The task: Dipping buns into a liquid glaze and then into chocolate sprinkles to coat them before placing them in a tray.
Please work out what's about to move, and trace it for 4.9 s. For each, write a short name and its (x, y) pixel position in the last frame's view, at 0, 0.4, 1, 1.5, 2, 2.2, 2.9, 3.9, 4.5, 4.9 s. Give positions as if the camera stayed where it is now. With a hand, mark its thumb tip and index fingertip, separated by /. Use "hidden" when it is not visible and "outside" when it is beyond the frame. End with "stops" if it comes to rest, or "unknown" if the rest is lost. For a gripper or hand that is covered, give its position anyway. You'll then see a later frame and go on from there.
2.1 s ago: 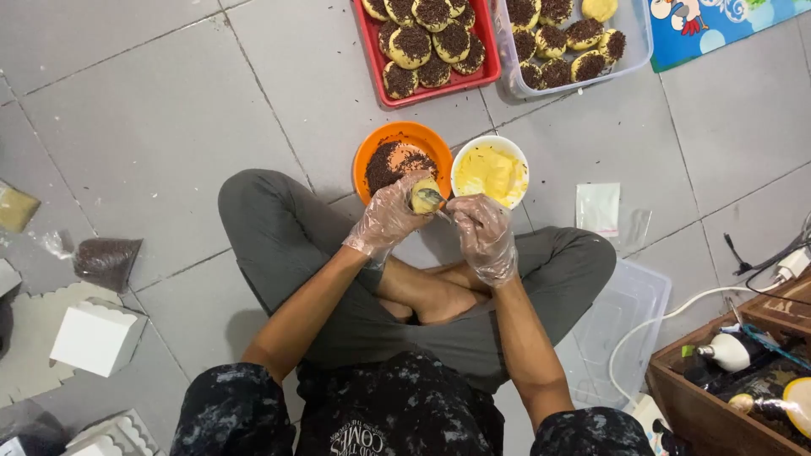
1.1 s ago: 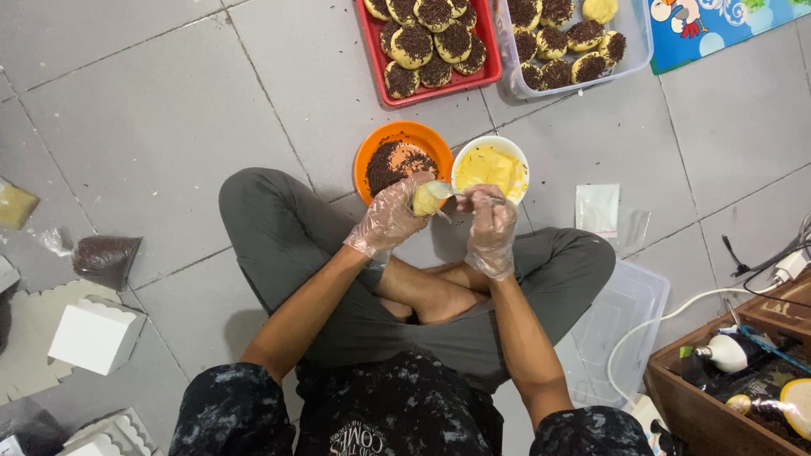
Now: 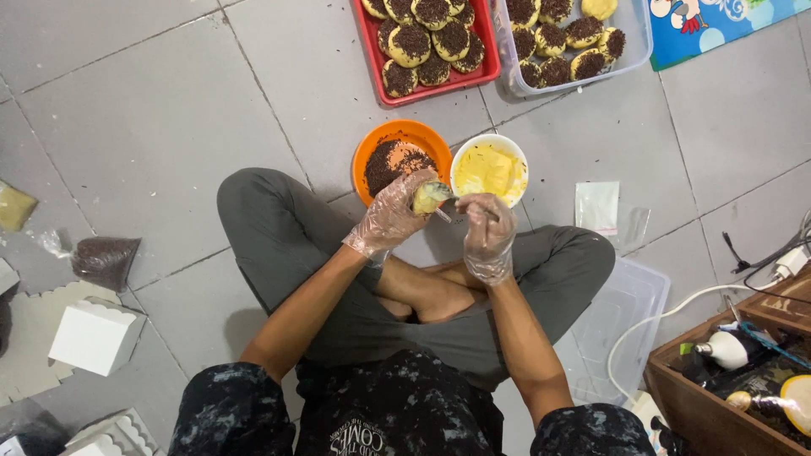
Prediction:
metal glaze spoon: (461, 199) (472, 194) (470, 195) (483, 193) (481, 196) (492, 193) (470, 198) (475, 191) stops
right hand: (473, 198)/(458, 210) (491, 188)/(473, 200) (490, 189)/(477, 190) (506, 187)/(494, 190) (503, 181)/(493, 190) (513, 181)/(501, 187) (486, 192)/(472, 192) (491, 192)/(478, 191) (480, 186)/(466, 192) (484, 177)/(473, 186)

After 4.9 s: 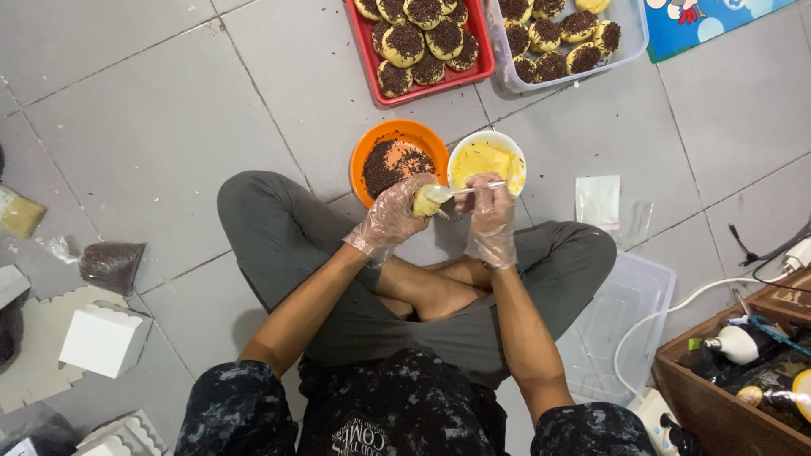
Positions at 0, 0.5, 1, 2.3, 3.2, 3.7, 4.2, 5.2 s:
metal glaze spoon: (465, 190) (474, 188) (485, 189) (490, 181) (483, 191) (489, 190) (486, 186) (499, 190)
left hand: (427, 215)/(434, 178) (440, 218)/(433, 175) (443, 218)/(437, 178) (439, 241)/(443, 184) (441, 232)/(443, 183) stops
right hand: (478, 176)/(467, 185) (494, 183)/(484, 185) (505, 180)/(496, 182) (523, 180)/(509, 180) (506, 179)/(494, 185) (518, 178)/(502, 184) (506, 171)/(491, 180) (526, 180)/(507, 186)

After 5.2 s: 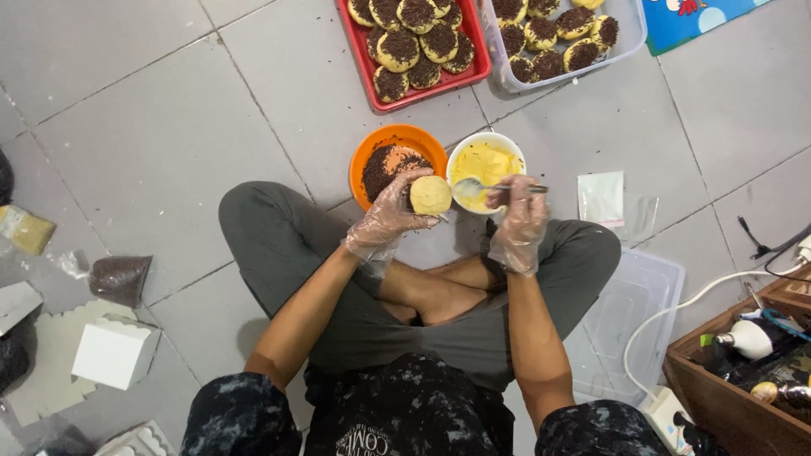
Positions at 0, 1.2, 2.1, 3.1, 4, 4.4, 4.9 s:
round yellow bun: (430, 195) (419, 185) stops
metal glaze spoon: (495, 189) (503, 178) (464, 197) (460, 202) (459, 199) (465, 194) (460, 200)
left hand: (440, 229)/(431, 171) (435, 214)/(415, 161) (438, 215)/(416, 171) (435, 202)/(419, 180) (432, 201)/(413, 169) stops
right hand: (522, 177)/(503, 184) (529, 176)/(513, 173) (482, 192)/(463, 196) (477, 195)/(457, 214) (474, 193)/(457, 200) (484, 190)/(462, 196) (482, 192)/(459, 197)

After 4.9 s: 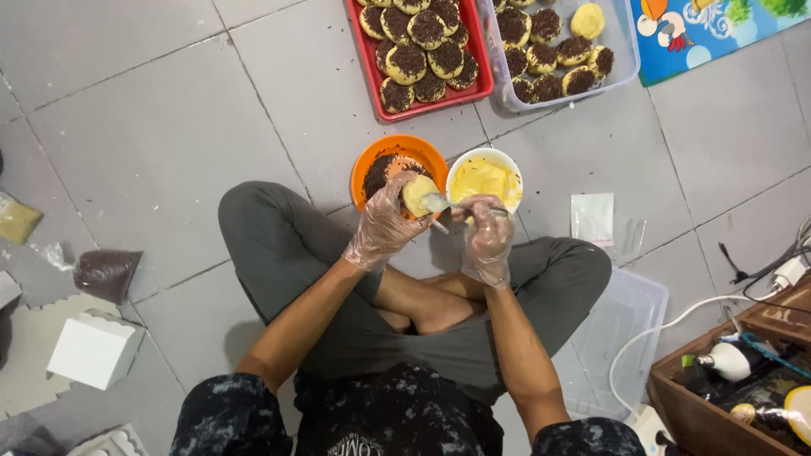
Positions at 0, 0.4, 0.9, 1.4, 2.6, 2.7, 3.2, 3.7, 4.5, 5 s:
metal glaze spoon: (460, 208) (460, 208) (470, 201) (478, 207) (516, 196) (517, 191) (483, 206) (480, 203) (487, 198) (451, 213)
right hand: (481, 201)/(459, 205) (477, 211)/(462, 208) (485, 200)/(463, 210) (502, 203)/(480, 211) (519, 191)/(508, 194) (531, 192)/(520, 192) (505, 200)/(490, 205) (499, 200)/(479, 206) (513, 202)/(495, 197) (474, 209)/(460, 208)

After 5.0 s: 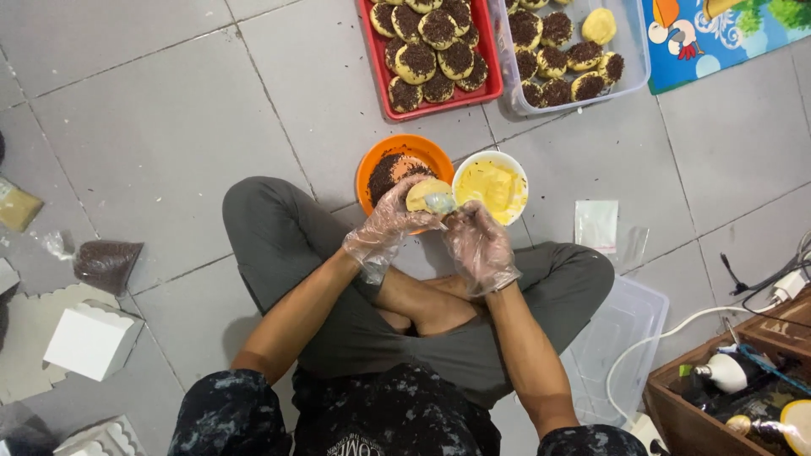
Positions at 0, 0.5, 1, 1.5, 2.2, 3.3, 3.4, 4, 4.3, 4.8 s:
metal glaze spoon: (459, 213) (470, 214) (489, 200) (446, 213) (452, 211) (456, 223) (446, 217) (440, 220) (443, 229) (479, 212)
left hand: (437, 224)/(427, 177) (433, 224)/(426, 176) (436, 223)/(424, 173) (444, 212)/(421, 172) (446, 206)/(418, 165) stops
right hand: (482, 210)/(468, 208) (492, 209)/(481, 206) (514, 203)/(504, 198) (453, 232)/(447, 222) (456, 232)/(449, 220) (479, 237)/(464, 224) (461, 238)/(452, 226) (453, 253)/(445, 242) (453, 238)/(445, 237) (510, 216)/(492, 216)

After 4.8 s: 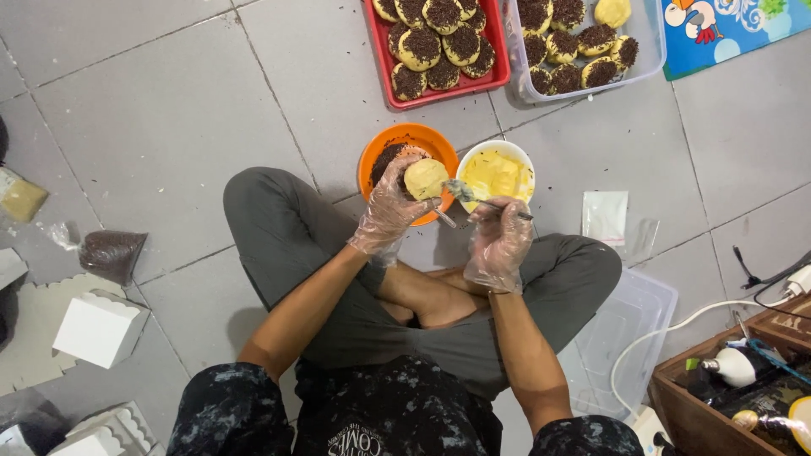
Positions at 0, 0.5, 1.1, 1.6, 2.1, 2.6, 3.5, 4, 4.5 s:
round yellow bun: (426, 179) (428, 181) (429, 183) (407, 165) (394, 153) (395, 158) (378, 147) (387, 164) (411, 181)
metal glaze spoon: (484, 201) (487, 198) (508, 190) (513, 197) stops
metal sprinkle spoon: (444, 217) (444, 217) (444, 217) (444, 217) (444, 217) (421, 206) (401, 203) (419, 199) (437, 185)
left hand: (447, 200)/(419, 156) (448, 204)/(423, 161) (445, 209)/(424, 158) (427, 190)/(395, 143) (422, 183)/(383, 135) (419, 188)/(384, 136) (394, 170)/(365, 127) (396, 180)/(382, 135) (419, 204)/(413, 158)
right hand: (516, 206)/(498, 206) (504, 202)/(490, 198) (528, 195)/(516, 186) (521, 190)/(521, 190) (499, 213)/(501, 216) (436, 222)/(441, 225) (420, 218)/(421, 222) (442, 212)/(439, 213) (446, 206)/(452, 209)

